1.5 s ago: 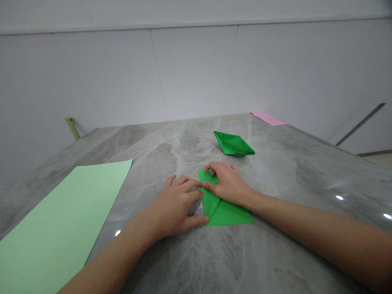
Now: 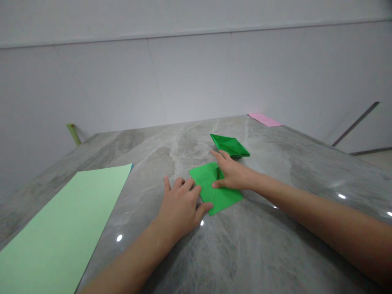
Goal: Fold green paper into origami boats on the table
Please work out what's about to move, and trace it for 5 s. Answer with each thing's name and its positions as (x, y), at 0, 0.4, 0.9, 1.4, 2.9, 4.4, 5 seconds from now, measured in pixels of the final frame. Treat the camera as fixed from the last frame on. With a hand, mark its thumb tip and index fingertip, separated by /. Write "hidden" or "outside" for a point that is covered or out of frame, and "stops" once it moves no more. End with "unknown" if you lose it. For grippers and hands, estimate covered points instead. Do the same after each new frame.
green folded paper sheet: (215, 186) (215, 186) (211, 189) (211, 189) (212, 190) (202, 184) (200, 183)
left hand: (213, 206)/(201, 197) (213, 206)/(201, 197) (202, 208)/(203, 185) (202, 214)/(203, 184) (200, 218)/(203, 185) (195, 208)/(195, 186) (196, 217)/(197, 186)
right hand: (213, 186)/(210, 151) (219, 168)/(218, 148) (207, 190)/(211, 195) (204, 208)/(208, 210) (224, 172)/(224, 174) (202, 203)/(200, 196) (200, 202)/(196, 191)

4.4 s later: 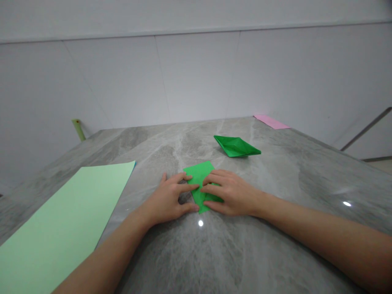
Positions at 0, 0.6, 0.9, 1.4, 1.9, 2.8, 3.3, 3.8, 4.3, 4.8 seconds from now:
green folded paper sheet: (206, 185) (205, 184) (202, 178) (206, 206) (207, 199) (202, 210) (198, 209) (197, 212) (199, 213) (196, 215)
left hand: (198, 209)/(199, 187) (200, 219)/(201, 186) (194, 190)/(200, 188) (191, 178)/(187, 189) (192, 176)/(187, 188) (189, 176)/(198, 181) (188, 176)/(194, 179) (189, 175)/(197, 180) (193, 178)/(197, 177) (187, 179)/(195, 179)
right hand: (206, 205)/(203, 197) (204, 203)/(200, 192) (203, 194)/(204, 180) (207, 192)/(205, 194) (205, 186)/(208, 191) (216, 203)/(189, 187) (207, 204)/(192, 183) (211, 203)/(189, 189) (205, 212)/(189, 187) (204, 215)/(188, 188)

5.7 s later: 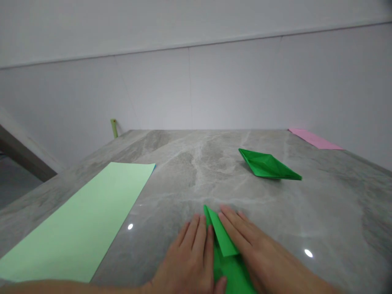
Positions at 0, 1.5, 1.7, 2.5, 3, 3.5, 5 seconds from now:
green folded paper sheet: (227, 257) (226, 273) (227, 273) (231, 271) (237, 266) stops
left hand: (221, 273)/(213, 229) (205, 269)/(211, 227) (208, 278)/(208, 227) outside/(214, 211) (228, 281)/(217, 203) (226, 277)/(220, 205) (221, 258)/(218, 204)
right hand: (250, 247)/(222, 214) (245, 275)/(208, 247) (243, 276)/(208, 247) (248, 268)/(213, 248) (235, 257)/(217, 244) (234, 260)/(217, 246) (235, 263)/(216, 249)

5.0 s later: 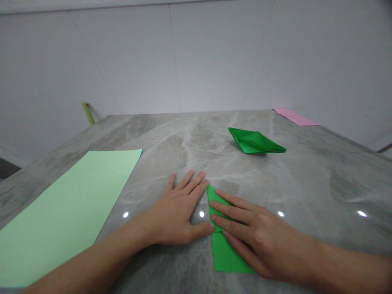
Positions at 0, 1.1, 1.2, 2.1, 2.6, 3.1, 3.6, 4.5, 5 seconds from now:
right hand: (228, 231)/(210, 222) (228, 231)/(208, 221) (227, 231)/(209, 220) (227, 226)/(209, 198) (226, 227)/(208, 198) (227, 229)/(208, 200) (227, 230)/(208, 200) (252, 247)/(241, 242) (240, 217)/(256, 223)

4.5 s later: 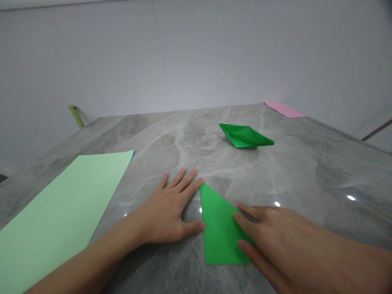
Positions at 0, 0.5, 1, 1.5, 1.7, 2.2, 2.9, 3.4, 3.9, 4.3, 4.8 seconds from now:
green folded paper sheet: (225, 231) (227, 230) (214, 225) (206, 227) (202, 229) (201, 201) (200, 205) (205, 229) (201, 247) (199, 248) (191, 259)
right hand: (240, 238)/(231, 234) (230, 211)/(247, 215) (217, 207)/(234, 219) (215, 215)/(236, 228) (213, 220)/(237, 231) (216, 218)/(241, 228) (220, 235)/(245, 232) (218, 230)/(241, 238) (218, 222)/(243, 239) (216, 215)/(240, 234) (216, 217)/(236, 236)

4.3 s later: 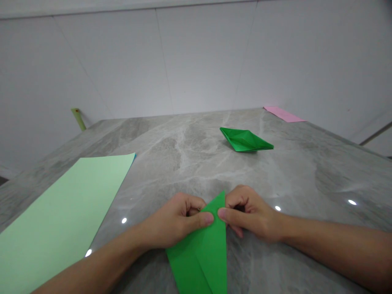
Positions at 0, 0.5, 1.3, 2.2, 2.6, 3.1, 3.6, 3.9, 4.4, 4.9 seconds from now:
green folded paper sheet: (202, 252) (193, 263) (195, 259) (205, 258) (203, 258) (205, 256) (206, 258) (204, 260) (202, 250) (204, 247)
left hand: (221, 222)/(200, 236) (224, 236)/(192, 244) (218, 226)/(195, 241) (220, 219)/(207, 241) (221, 215)/(202, 235) (219, 210)/(208, 231) (212, 202)/(199, 222) (214, 202)/(200, 222) (205, 193)/(197, 213) (211, 202)/(199, 221)
right hand: (218, 219)/(242, 238) (218, 220)/(238, 240) (222, 209)/(230, 228) (219, 211)/(236, 232) (217, 216)/(237, 235) (213, 216)/(235, 230) (212, 218)/(233, 235) (211, 226)/(234, 238) (209, 232)/(230, 239) (209, 227)/(227, 234)

